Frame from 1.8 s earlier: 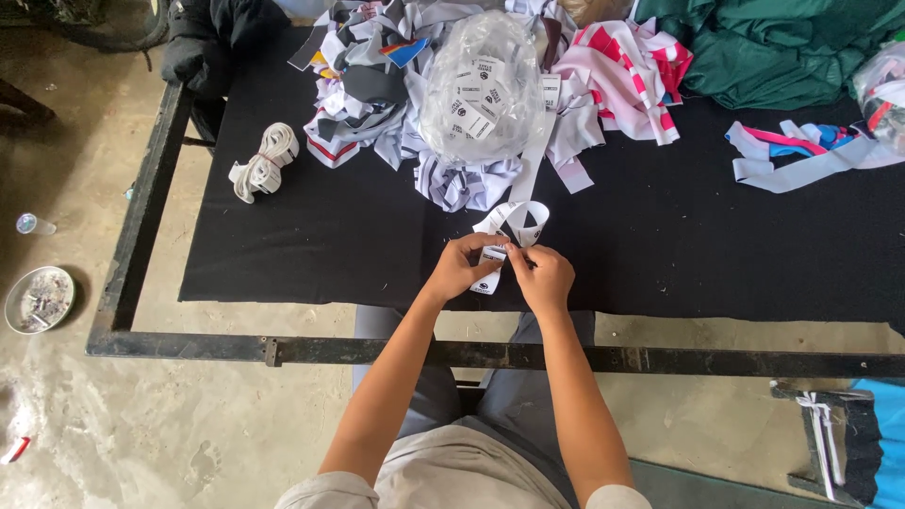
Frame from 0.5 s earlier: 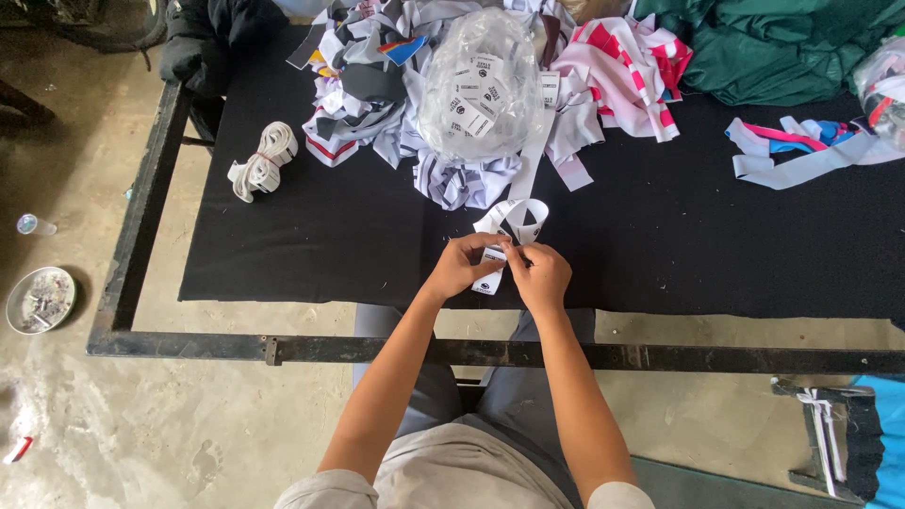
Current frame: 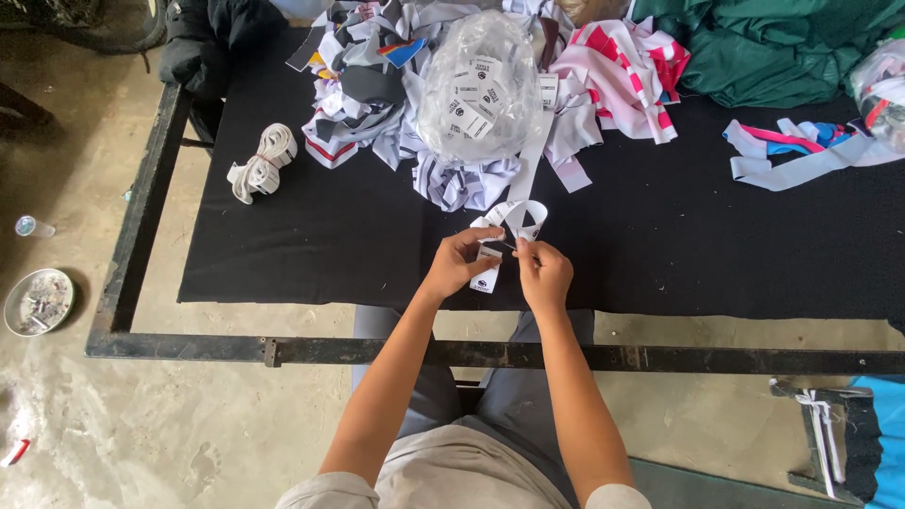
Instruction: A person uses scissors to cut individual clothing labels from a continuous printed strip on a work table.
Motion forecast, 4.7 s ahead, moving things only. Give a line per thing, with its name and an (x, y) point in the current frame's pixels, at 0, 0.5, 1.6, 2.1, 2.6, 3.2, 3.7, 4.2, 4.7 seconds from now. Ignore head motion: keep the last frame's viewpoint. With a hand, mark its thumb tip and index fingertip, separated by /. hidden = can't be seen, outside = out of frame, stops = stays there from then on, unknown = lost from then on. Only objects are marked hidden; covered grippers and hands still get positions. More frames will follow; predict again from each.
white printed label strip: (516, 206) (517, 203) (504, 211) (493, 220) (519, 205) (525, 209) (531, 210) (538, 232) (523, 220)
small thread snip scissors: (518, 242) (525, 247) (490, 78) (510, 201) (519, 255) (523, 256) (534, 252) (599, 240) (590, 241)
single white clothing label: (486, 271) (493, 263) (471, 115) hidden hidden hidden hidden hidden hidden
left hand: (496, 264)/(498, 234) (503, 263)/(497, 229) (490, 241)/(491, 244) (486, 242)/(487, 240) (477, 237)/(477, 224) (496, 258)/(498, 224) (497, 263)/(506, 243) (485, 241)/(483, 242) (436, 216)/(437, 219)
right hand: (519, 238)/(516, 257) (504, 254)/(505, 247) (490, 90)/(497, 84) (501, 191)/(501, 180) (514, 248)/(504, 226) (515, 244)/(507, 230) (519, 249)/(514, 219) (567, 234)/(579, 201) (559, 233)/(579, 191)

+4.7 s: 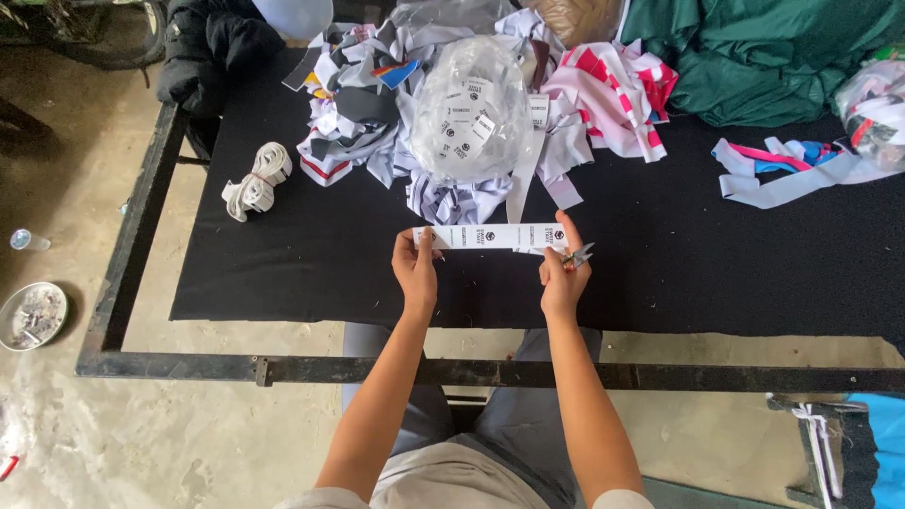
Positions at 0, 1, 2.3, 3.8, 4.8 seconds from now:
white printed label strip: (512, 236) (506, 261) (528, 266) (514, 263) (488, 258)
small thread snip scissors: (577, 257) (553, 251) (566, 252) (552, 248) (512, 274)
left hand: (426, 231)/(427, 235) (492, 261)/(488, 247) (507, 299)/(504, 278) (517, 286)/(514, 274) (492, 260)/(486, 254)
right hand: (547, 249)/(566, 209) (523, 255)/(509, 239) (535, 250)/(537, 242) (517, 256)/(519, 241) (496, 266)/(493, 273)

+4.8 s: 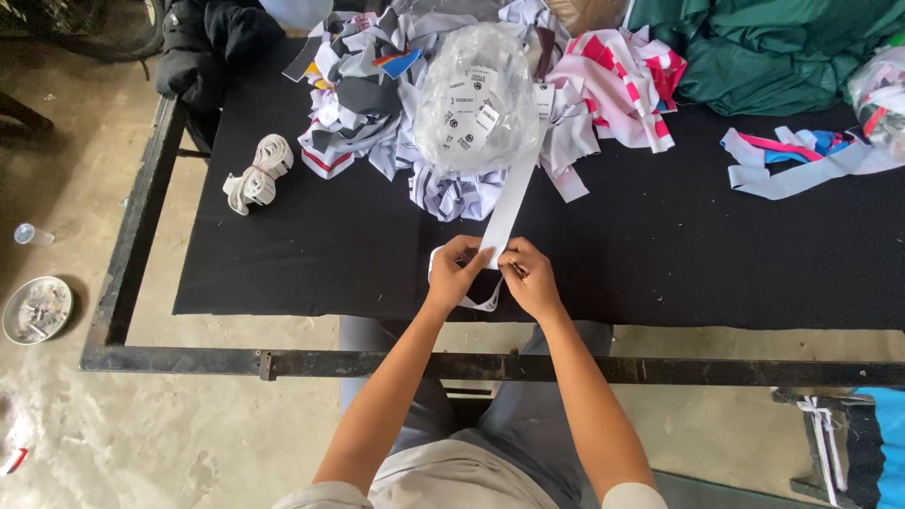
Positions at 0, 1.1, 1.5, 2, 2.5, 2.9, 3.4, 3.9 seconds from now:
white printed label strip: (492, 252) (485, 260) (511, 266) (487, 263) (508, 271) (485, 269) (518, 265) (552, 239)
small thread snip scissors: (516, 267) (522, 263) (550, 247) (512, 273) (560, 251) (512, 274) (566, 250) (631, 262)
left hand: (496, 253)/(490, 247) (494, 257)/(490, 255) (507, 290)/(504, 278) (493, 254)/(491, 250) (507, 280)/(508, 269) (490, 252)/(489, 246) (510, 286)/(508, 280) (492, 266)/(490, 262)
right hand: (500, 259)/(496, 266) (485, 272)/(489, 269) (511, 244)/(512, 243) (486, 279)/(493, 283) (518, 250)/(519, 241) (490, 284)/(488, 280) (526, 249)/(525, 241) (610, 236)/(616, 240)

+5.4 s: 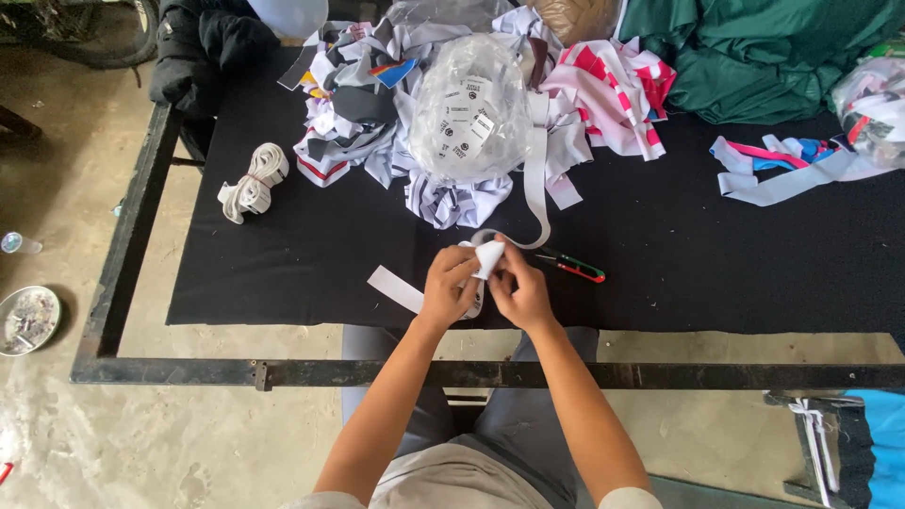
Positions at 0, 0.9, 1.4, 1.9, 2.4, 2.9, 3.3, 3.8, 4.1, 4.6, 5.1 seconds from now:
white printed label strip: (489, 254) (498, 253) (497, 251) (494, 254) (493, 251) (544, 253) (545, 267) (503, 256) stops
left hand: (477, 265)/(486, 262) (495, 271)/(492, 264) (477, 263)/(491, 253) (470, 260)/(487, 247) (483, 268)/(503, 262) (413, 241)/(415, 221) (354, 246)/(346, 225) (467, 253)/(469, 229) (473, 266)/(489, 239) (426, 233)/(425, 221) (496, 271)/(486, 270)
right hand: (492, 277)/(500, 236) (499, 270)/(513, 243) (499, 271)/(502, 236) (493, 271)/(503, 239) (505, 264)/(499, 261) (616, 257)/(620, 243) (638, 271)/(672, 266) (504, 260)/(509, 236) (490, 269)/(495, 271) (526, 256)/(527, 259) (498, 271)/(493, 276)

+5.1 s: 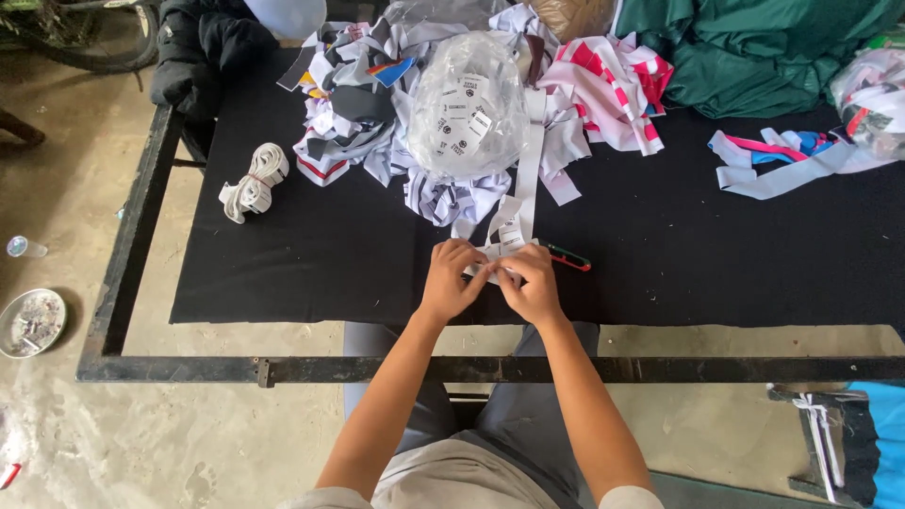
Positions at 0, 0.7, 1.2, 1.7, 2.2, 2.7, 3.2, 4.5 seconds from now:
white printed label strip: (502, 247) (528, 265) (524, 266) (541, 266) (531, 235) (540, 226) (563, 249) (586, 263)
small thread snip scissors: (567, 257) (567, 257) (567, 257) (567, 257) (567, 257) (567, 257) (567, 257) (483, 292)
left hand: (495, 267)/(485, 266) (369, 225)/(381, 244) (392, 225)/(399, 221) (459, 244)/(460, 241) (434, 232)/(439, 234) (443, 235)/(447, 239) (449, 237)/(452, 242) (479, 248)/(479, 244)
right hand: (498, 267)/(492, 271) (578, 239)/(586, 233) (587, 241)/(620, 222) (489, 269)/(493, 233) (526, 251)/(532, 252) (560, 246)/(574, 245) (560, 246)/(581, 237) (468, 297)/(485, 240)

